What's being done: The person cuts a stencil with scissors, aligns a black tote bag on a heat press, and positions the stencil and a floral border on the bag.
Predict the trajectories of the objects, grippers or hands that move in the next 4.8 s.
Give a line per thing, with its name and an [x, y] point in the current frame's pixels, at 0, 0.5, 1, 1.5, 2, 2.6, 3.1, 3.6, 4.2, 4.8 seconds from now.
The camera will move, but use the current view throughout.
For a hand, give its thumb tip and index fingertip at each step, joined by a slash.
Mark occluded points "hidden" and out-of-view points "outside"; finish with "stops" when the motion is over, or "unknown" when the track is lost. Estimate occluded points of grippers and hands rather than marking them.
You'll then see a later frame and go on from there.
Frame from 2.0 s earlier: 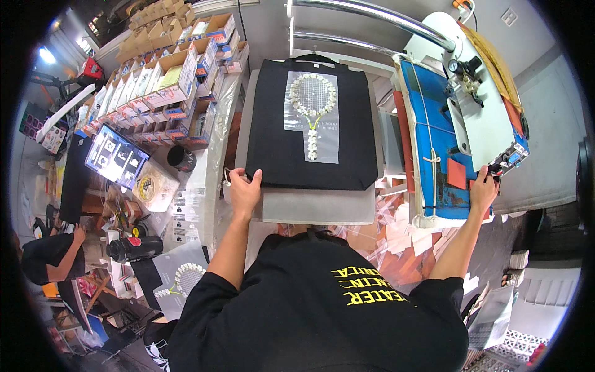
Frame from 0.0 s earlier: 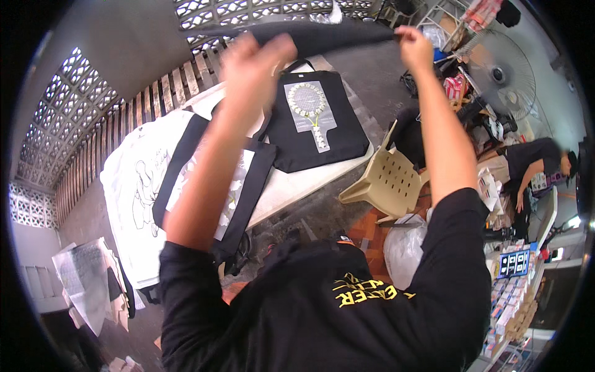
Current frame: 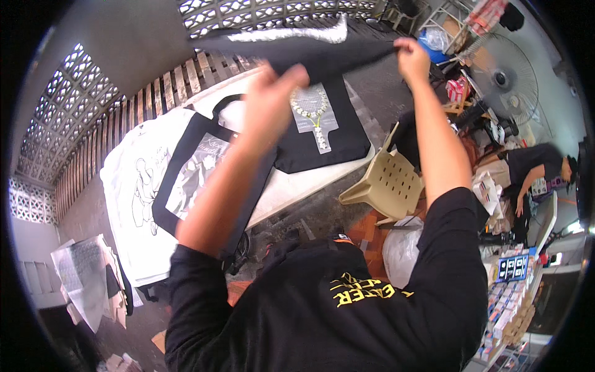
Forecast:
black tote bag with racket print: [302, 52] [300, 116] stops
black tote bag with floral wreath print: [206, 181] [206, 181] [206, 181] [206, 181] [206, 181] [204, 193] [210, 197] [210, 197] [207, 201] [212, 210]
black-handled scissors: hidden hidden hidden hidden hidden [375, 217] [286, 155] [292, 150] [264, 161] [262, 156]
left hand: [300, 64]/[299, 74] [300, 192]/[301, 186] [323, 167]/[325, 150] [376, 208]/[387, 199] [358, 247]/[368, 236] [145, 226]/[137, 221] [124, 240]/[118, 253] [118, 242]/[108, 251] [258, 197]/[239, 184] [257, 193]/[239, 187]
right hand: [401, 48]/[396, 42] [371, 204]/[373, 203] [372, 249]/[374, 248] unknown

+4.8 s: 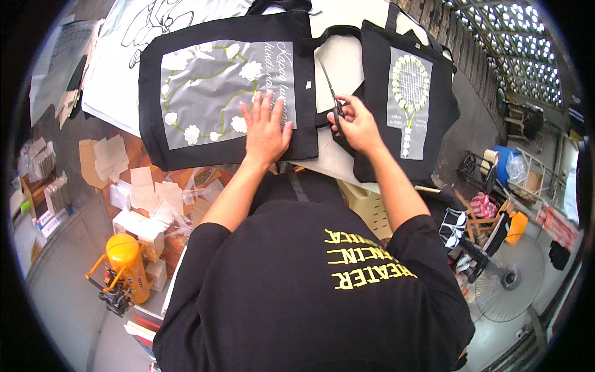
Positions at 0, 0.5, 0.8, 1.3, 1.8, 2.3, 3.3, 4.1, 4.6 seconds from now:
black-handled scissors: [334, 99] [336, 102] [332, 99] [322, 95] [316, 92] [342, 103] [335, 97] [331, 96] [295, 175]
left hand: [289, 124]/[280, 100] [301, 121]/[293, 96] [301, 119]/[294, 95] [300, 120]/[294, 96] [300, 120]/[294, 96] [296, 125]/[288, 104] [283, 124]/[278, 103] [283, 122]/[276, 101] [267, 135]/[270, 116]
right hand: [329, 117]/[333, 102] [345, 111]/[339, 107] [344, 107]/[335, 101] [340, 101]/[329, 96] [333, 100]/[324, 95] [356, 112]/[350, 109] [347, 109]/[343, 104] [342, 108]/[338, 106] [296, 196]/[294, 186]

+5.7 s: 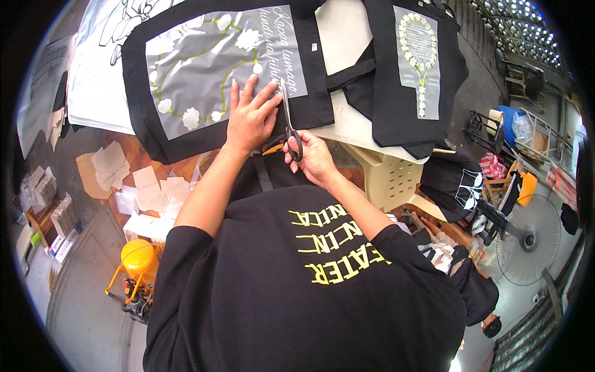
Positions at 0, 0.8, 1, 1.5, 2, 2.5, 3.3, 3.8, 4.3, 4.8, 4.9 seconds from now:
black-handled scissors: [288, 123] [294, 103] [292, 97] [288, 88] [289, 84] [290, 87] [283, 80] [286, 71] [281, 57] [301, 32] [319, 38]
right hand: [290, 136]/[286, 136] [292, 117]/[292, 111] [291, 109]/[288, 109] [287, 105]/[286, 101] [287, 98]/[286, 99] [289, 101]/[287, 98] [285, 91]/[281, 95] [285, 84]/[283, 81] [281, 65]/[277, 69] [305, 46]/[303, 42] [326, 55]/[324, 52]

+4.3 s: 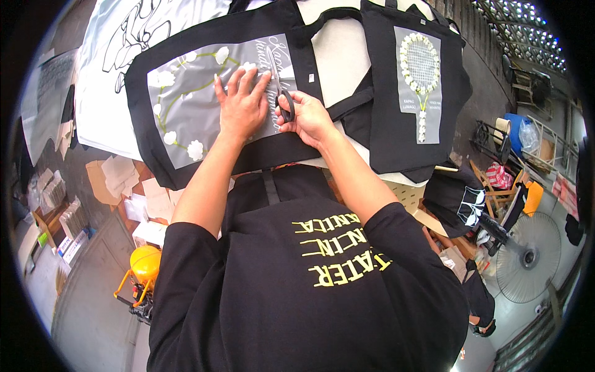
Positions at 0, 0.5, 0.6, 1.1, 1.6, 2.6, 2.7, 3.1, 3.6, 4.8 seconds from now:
black-handled scissors: [280, 88] [298, 61] [316, 67] [332, 98] [329, 95] [319, 91] [316, 92] [308, 93] [323, 77] [316, 77]
left hand: [262, 96]/[268, 75] [262, 96]/[269, 74] [262, 97]/[269, 74] [268, 105]/[261, 81] [273, 114]/[262, 93] [272, 114]/[268, 94] [272, 114]/[268, 94] [271, 114]/[267, 94] [276, 105]/[265, 79] [276, 102]/[266, 78]
right hand: [279, 97]/[276, 100] [302, 78]/[301, 70] [324, 86]/[322, 81] [347, 108]/[344, 109] [341, 100]/[343, 105] [341, 96]/[326, 91] [339, 96]/[324, 93] [331, 96]/[330, 93] [337, 83]/[346, 85] [333, 85]/[337, 82]

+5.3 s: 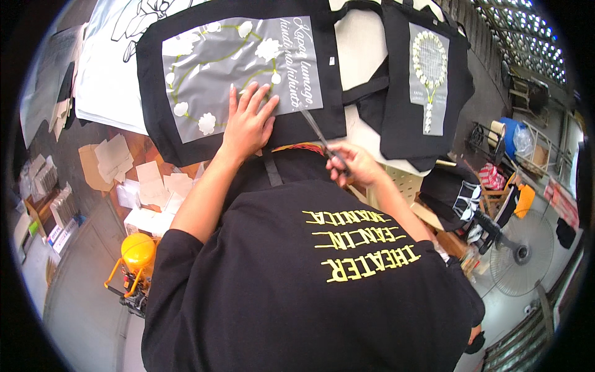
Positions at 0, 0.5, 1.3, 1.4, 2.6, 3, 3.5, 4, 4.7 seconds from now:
black-handled scissors: [324, 141] [291, 147] [288, 113] [288, 113] [288, 97] [287, 97] [287, 94] [287, 89] [284, 75]
right hand: [331, 162]/[325, 152] [288, 165]/[289, 153] [284, 127]/[284, 119] [284, 127]/[284, 119] [284, 110]/[283, 104] [281, 107]/[282, 102] [282, 104]/[282, 100] [281, 99]/[283, 95] [283, 82]/[280, 80]

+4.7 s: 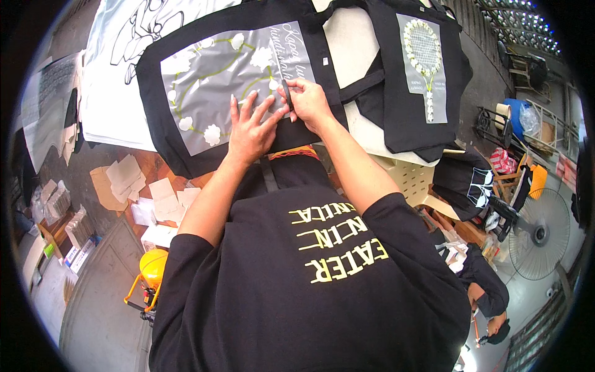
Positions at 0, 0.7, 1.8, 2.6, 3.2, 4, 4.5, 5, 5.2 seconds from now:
black-handled scissors: [283, 80] [307, 97] [322, 249] [323, 258] [380, 250] hidden hidden hidden hidden
translucent racket stencil sheet: hidden hidden [417, 276] [417, 276] [417, 276] [417, 279] [461, 268] [460, 295] [438, 288]
left hand: [272, 127]/[283, 111] [269, 128]/[279, 112] [380, 345]/[382, 348] [390, 300]/[394, 301] [386, 228]/[386, 225] [407, 266]/[408, 263] [487, 262]/[488, 260] [452, 291]/[452, 294] [439, 278]/[440, 276]
right hand: [282, 87]/[279, 86] [304, 98]/[305, 87] [320, 245]/[330, 243] [321, 256]/[327, 255] [367, 254]/[374, 255] outside outside [390, 281]/[382, 281] [388, 281]/[378, 284]

